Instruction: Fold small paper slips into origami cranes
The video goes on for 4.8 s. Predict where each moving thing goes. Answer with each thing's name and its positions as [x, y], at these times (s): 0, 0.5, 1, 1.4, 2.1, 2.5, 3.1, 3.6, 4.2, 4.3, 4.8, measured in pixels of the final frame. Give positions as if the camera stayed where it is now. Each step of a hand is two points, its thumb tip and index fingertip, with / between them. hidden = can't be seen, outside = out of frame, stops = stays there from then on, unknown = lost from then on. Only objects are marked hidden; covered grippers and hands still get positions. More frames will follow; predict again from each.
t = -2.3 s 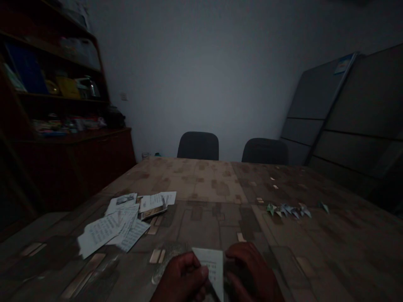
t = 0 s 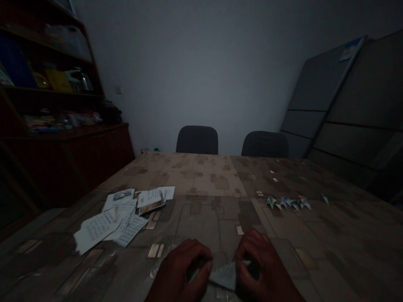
white printed paper slip: [224, 276] [223, 283] [213, 256] [216, 263] [219, 263] [218, 263] [219, 260] [219, 256] [218, 265] [218, 265] [215, 263]
left hand: [207, 266]/[211, 271] [213, 276]/[215, 290] [212, 255]/[210, 260] [214, 253]/[213, 266] [219, 265]/[221, 286] [217, 272]/[219, 288] [218, 265]/[217, 283] [221, 267]/[222, 268] [216, 254]/[210, 267] [215, 253]/[209, 268] [210, 249]/[206, 266]
right hand: [244, 261]/[240, 267] [244, 258]/[241, 266] [229, 270]/[220, 269] [226, 274]/[220, 275] [227, 266]/[230, 275] [228, 270]/[231, 279] [225, 268]/[229, 262] [229, 268]/[228, 268] [233, 255]/[229, 256] [232, 253]/[229, 261] [228, 256]/[225, 269]

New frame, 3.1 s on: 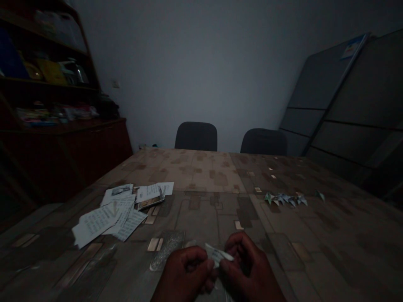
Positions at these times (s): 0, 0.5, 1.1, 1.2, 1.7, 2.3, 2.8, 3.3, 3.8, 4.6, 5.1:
white printed paper slip: [217, 254] [218, 250] [217, 259] [217, 259] [214, 257] [211, 254] [216, 267] [218, 264] stops
left hand: [217, 258]/[216, 275] [220, 261]/[221, 261] [215, 248]/[209, 261] [214, 247]/[208, 261] [209, 243]/[205, 260] [206, 243]/[203, 261] [215, 257]/[208, 273] [219, 268]/[218, 289] [216, 274]/[220, 289] [217, 272]/[214, 286] [212, 267]/[213, 284]
right hand: [224, 262]/[227, 256] [228, 261]/[227, 262] [231, 249]/[228, 250] [230, 247]/[228, 254] [227, 250]/[224, 262] [221, 265]/[218, 263] [226, 278]/[219, 273] [224, 269]/[229, 281] [224, 269]/[228, 282] [226, 271]/[228, 278] [221, 274]/[227, 282]

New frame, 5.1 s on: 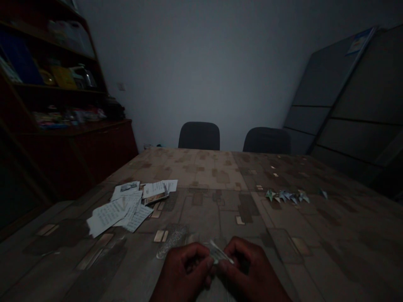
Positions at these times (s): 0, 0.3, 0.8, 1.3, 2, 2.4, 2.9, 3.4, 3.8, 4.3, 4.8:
white printed paper slip: [218, 253] [215, 251] [213, 250] [213, 247] [220, 255] [214, 244] [214, 245] [216, 247] [214, 246] [216, 247] [219, 249]
left hand: [213, 257]/[214, 272] [212, 255]/[212, 266] [215, 261]/[215, 266] [208, 257]/[203, 263] [211, 264]/[207, 272] [211, 254]/[202, 261] [209, 255]/[202, 261] [212, 257]/[208, 261] [209, 255]/[202, 258] [211, 267]/[210, 272] [212, 259]/[208, 261]
right hand: [222, 263]/[228, 271] [223, 260]/[227, 269] [224, 258]/[227, 265] [227, 256]/[226, 259] [231, 266]/[229, 267] [232, 248]/[231, 252] [234, 251]/[235, 255] [221, 257]/[227, 264] [225, 254]/[230, 260] [223, 262]/[223, 260] [228, 235]/[228, 243]

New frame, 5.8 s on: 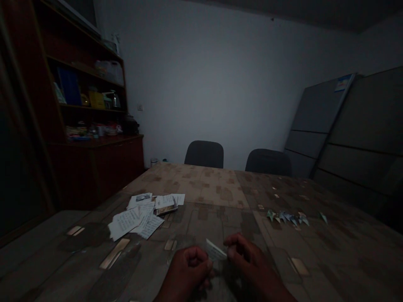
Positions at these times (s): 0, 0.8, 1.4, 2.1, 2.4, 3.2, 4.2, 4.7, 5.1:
white printed paper slip: [215, 251] [216, 265] [215, 277] [217, 272] [215, 263] [211, 263] [212, 267] [217, 273] [217, 287]
left hand: [215, 260]/[204, 267] [205, 270]/[212, 276] [209, 263]/[211, 271] [210, 271]/[208, 273] [212, 285]/[214, 266] [211, 254]/[209, 250] [211, 254]/[211, 260] [204, 273]/[214, 276] [203, 271]/[210, 284]
right hand: [228, 249]/[226, 250] [219, 262]/[220, 265] [219, 270]/[220, 262] [222, 268]/[222, 265] [220, 273]/[218, 258] [220, 267]/[219, 253] [224, 263]/[221, 248] [229, 268]/[223, 268] [227, 275]/[223, 284]

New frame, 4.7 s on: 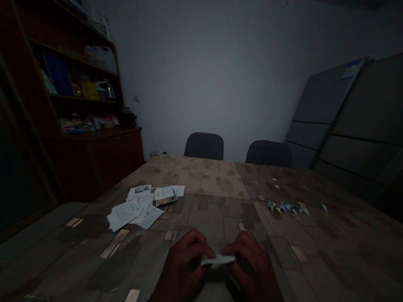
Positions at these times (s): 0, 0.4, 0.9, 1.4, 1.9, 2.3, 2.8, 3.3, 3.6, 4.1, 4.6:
white printed paper slip: [218, 261] [217, 273] [224, 273] [222, 269] [222, 268] [221, 268] [221, 268] [221, 267] stops
left hand: [204, 262]/[215, 264] [204, 259]/[210, 270] [218, 274]/[216, 282] [209, 269]/[208, 284] [207, 267]/[208, 271] [207, 266]/[206, 271] [206, 266]/[206, 271] [206, 267]/[207, 271] [207, 266]/[207, 271] [207, 265]/[207, 270] [208, 272]/[220, 273]
right hand: [230, 257]/[224, 256] [227, 262]/[224, 271] [244, 289]/[232, 282] [232, 276]/[232, 282] [235, 272]/[235, 272] [233, 267]/[235, 271] [233, 266]/[235, 271] [232, 262]/[234, 269] stops

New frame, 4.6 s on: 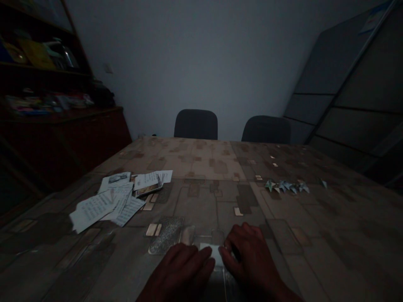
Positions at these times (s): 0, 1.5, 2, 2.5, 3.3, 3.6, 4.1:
left hand: [198, 266]/[212, 264] [205, 278]/[210, 271] [207, 270]/[213, 265] [209, 270]/[211, 267] [201, 270]/[205, 266] [202, 273]/[205, 266] [211, 250]/[205, 263]
right hand: [224, 248]/[227, 254] [221, 250]/[225, 254] [231, 242]/[231, 245] [224, 264]/[222, 272] [214, 268]/[213, 267] [226, 267]/[225, 275] [236, 258]/[231, 264]

